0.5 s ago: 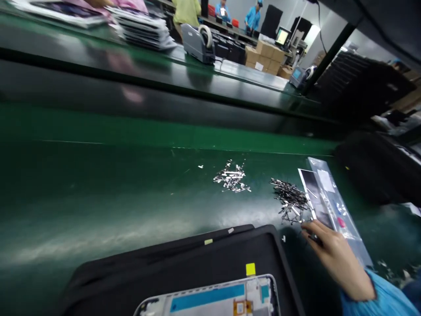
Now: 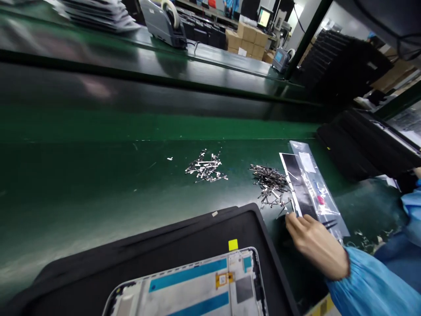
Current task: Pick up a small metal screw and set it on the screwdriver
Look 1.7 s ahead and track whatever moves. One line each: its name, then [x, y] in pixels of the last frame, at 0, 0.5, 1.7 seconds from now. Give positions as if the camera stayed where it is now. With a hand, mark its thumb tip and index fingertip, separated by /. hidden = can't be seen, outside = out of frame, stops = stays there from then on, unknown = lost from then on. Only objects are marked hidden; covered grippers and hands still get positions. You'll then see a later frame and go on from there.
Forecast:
black screwdriver: [324, 226] [317, 211] [316, 237]
small thin dark screw: hidden [286, 211] [278, 234]
right hand: [299, 229]/[288, 225] [294, 207]/[293, 215] [278, 239]/[284, 251]

